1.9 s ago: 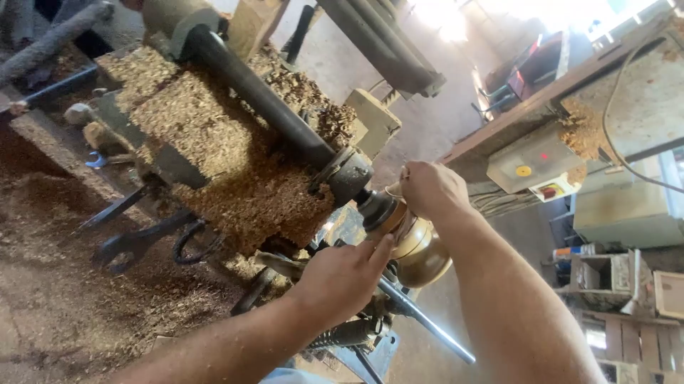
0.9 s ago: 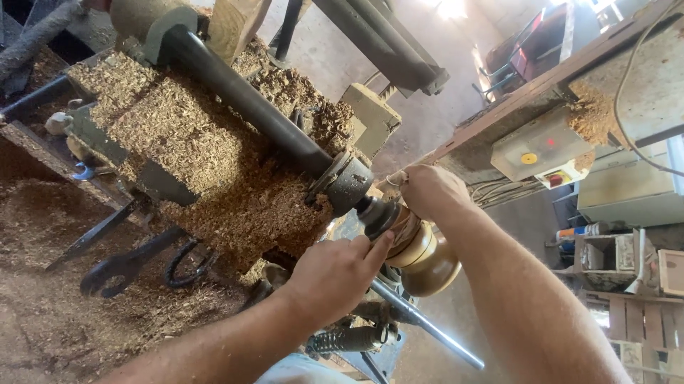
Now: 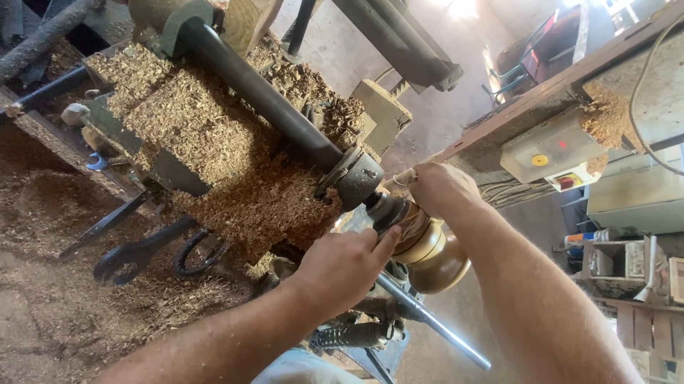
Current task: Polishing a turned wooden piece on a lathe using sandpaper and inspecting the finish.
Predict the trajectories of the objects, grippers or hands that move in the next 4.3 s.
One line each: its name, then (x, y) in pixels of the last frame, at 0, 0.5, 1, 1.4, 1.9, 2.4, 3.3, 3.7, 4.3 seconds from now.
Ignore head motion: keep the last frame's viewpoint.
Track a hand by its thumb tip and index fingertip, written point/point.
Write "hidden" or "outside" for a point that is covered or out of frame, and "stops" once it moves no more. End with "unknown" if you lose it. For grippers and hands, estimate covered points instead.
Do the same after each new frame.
folded brownish sanding cloth: (414, 226) (414, 226) (420, 234) (425, 238) (444, 253) (449, 238) (447, 237) (445, 240) (465, 247)
left hand: (362, 266)/(401, 227) (374, 272)/(401, 236) (386, 277)/(410, 249) (389, 280)/(414, 254) (403, 296)/(430, 267) (422, 284)/(441, 254) (425, 272)/(460, 249) (423, 273)/(459, 251) (450, 291)/(468, 265)
right hand: (419, 182)/(421, 200) (427, 185)/(422, 199) (425, 182)/(421, 200) (419, 173)/(427, 194) (435, 193)/(443, 212) (416, 194)/(412, 194) (409, 197)/(408, 200) (413, 199)/(406, 198) (451, 206)/(448, 213)

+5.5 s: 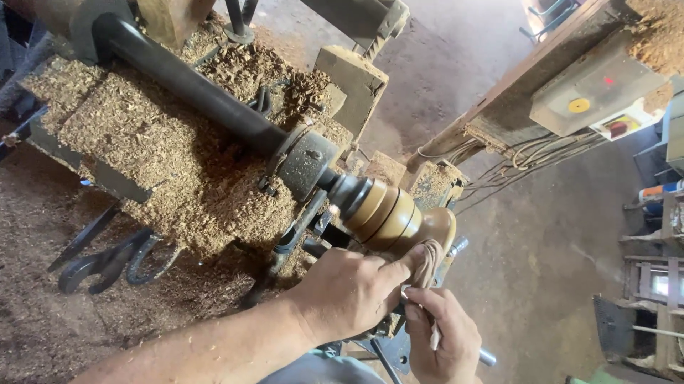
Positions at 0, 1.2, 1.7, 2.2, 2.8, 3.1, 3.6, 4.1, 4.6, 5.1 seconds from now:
folded brownish sanding cloth: (424, 269) (419, 267) (420, 270) (420, 278) (420, 280) (420, 278) (418, 277) (415, 280) (424, 255) (422, 238)
left hand: (396, 283)/(427, 243) (398, 272)/(410, 255) (400, 272)/(394, 269) (389, 276)/(398, 263) (381, 272)/(402, 257) (380, 272)/(405, 251) (376, 268)/(406, 249) (382, 268)/(395, 251) (367, 266)/(385, 232) (356, 272)/(377, 247)
right hand: (412, 305)/(408, 296) (403, 313)/(397, 299) (418, 326)/(411, 309) (418, 334)/(414, 317) (416, 335)/(413, 317) (416, 333)/(412, 317) (414, 335)/(409, 315) (415, 345)/(410, 323) (455, 290)/(454, 287) (457, 245)/(462, 218)

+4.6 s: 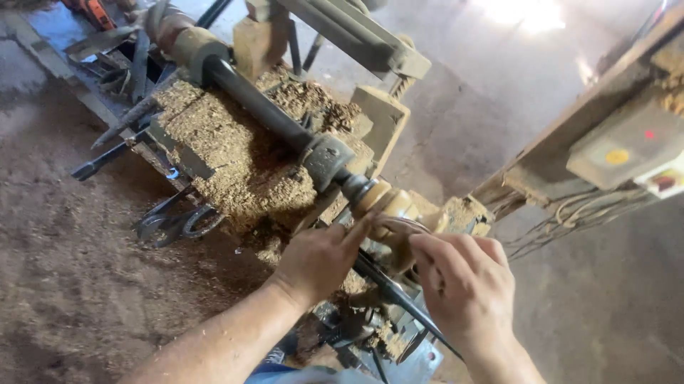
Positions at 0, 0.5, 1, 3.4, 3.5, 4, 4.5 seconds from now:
folded brownish sanding cloth: (402, 226) (403, 214) (384, 283) (390, 279) (375, 295) (391, 239) (413, 219)
left hand: (360, 241)/(376, 212) (347, 239)/(364, 215) (360, 304)/(368, 290) (340, 297)/(355, 290) (347, 305)/(354, 317) (345, 286)/(340, 308) (370, 256)/(364, 276)
right hand: (418, 246)/(416, 242) (432, 222)/(440, 202) (376, 299)/(378, 271) (410, 266)/(401, 271) (417, 277)/(407, 272) (431, 182)/(422, 190) (461, 176)/(442, 174)

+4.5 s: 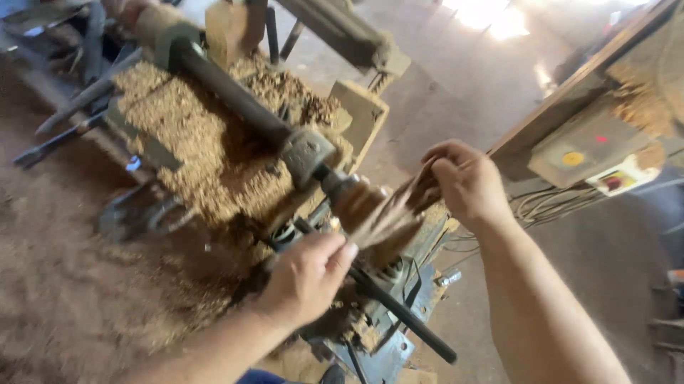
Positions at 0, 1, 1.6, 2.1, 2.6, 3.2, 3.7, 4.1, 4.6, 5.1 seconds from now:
folded brownish sanding cloth: (393, 211) (472, 304) (386, 202) (374, 200) (370, 200) (368, 199) (363, 197) (356, 195) (355, 194) (366, 204)
left hand: (352, 247)/(345, 266) (434, 318)/(413, 344) (380, 222)/(367, 238) (362, 209)/(351, 231) (358, 204)/(350, 228) (355, 205)/(346, 228) (348, 202)/(341, 228) (338, 199)/(333, 224) (342, 200)/(333, 225) (363, 213)/(342, 236)
right hand: (440, 170)/(422, 168) (515, 280)/(492, 261) (386, 166)/(399, 176) (367, 170)/(375, 181) (366, 161)/(375, 180) (363, 160)/(370, 180) (362, 162)/(372, 182) (358, 162)/(367, 184) (357, 167)/(364, 189) (361, 168)/(374, 189)

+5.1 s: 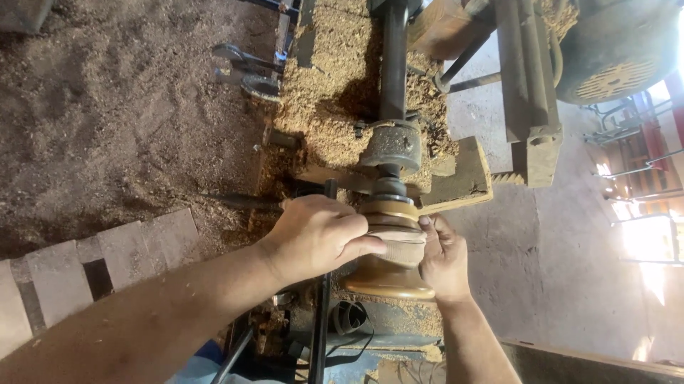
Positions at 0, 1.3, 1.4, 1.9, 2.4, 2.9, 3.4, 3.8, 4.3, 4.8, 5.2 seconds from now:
folded brownish sanding cloth: (395, 245) (402, 262) (403, 263) (392, 260) (402, 271) (412, 278) (414, 273) (407, 269) (399, 278) (391, 277) (393, 276)
left hand: (387, 245)/(348, 242) (384, 256)/(356, 261) (383, 264)/(358, 252) (365, 260)/(351, 250) (354, 260)/(393, 244) (363, 265)/(396, 260) (369, 267)/(405, 256) (354, 265)/(397, 254) (357, 265)/(386, 262) (354, 276)/(358, 287) (355, 269)/(382, 270)
right hand: (423, 218)/(414, 245) (431, 251)/(420, 269) (436, 256)/(429, 273) (431, 274)/(407, 260) (436, 280)/(408, 259) (437, 285)/(411, 266) (450, 292)/(417, 262) (452, 292)/(411, 260) (432, 289)/(406, 267) (421, 303)/(405, 279) (420, 301)/(405, 271)

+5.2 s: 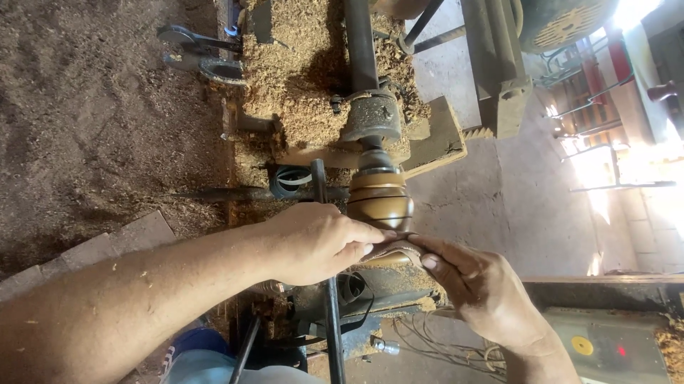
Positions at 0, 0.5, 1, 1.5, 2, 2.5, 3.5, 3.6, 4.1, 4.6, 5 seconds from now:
folded brownish sanding cloth: (398, 247) (400, 249) (400, 254) (398, 255) (404, 248) (411, 246) (412, 244) (411, 244) (397, 234) stops
left hand: (361, 247)/(386, 243) (362, 262)/(381, 242) (367, 266)/(388, 240) (369, 268)/(388, 245) (374, 253)/(383, 249) (379, 237)/(401, 233) (366, 243)/(391, 234) (366, 241)/(395, 229) (355, 235)/(387, 230) (356, 232)/(389, 225) (355, 227)/(389, 220)
right hand: (426, 266)/(407, 241) (420, 267)/(417, 241) (419, 265)/(425, 244) (411, 259)/(423, 244) (430, 261)/(417, 247) (438, 249)/(415, 240) (434, 242)/(417, 247) (429, 237)/(412, 241) (418, 231)/(414, 242) (413, 224)/(407, 236) (409, 220)/(406, 234)

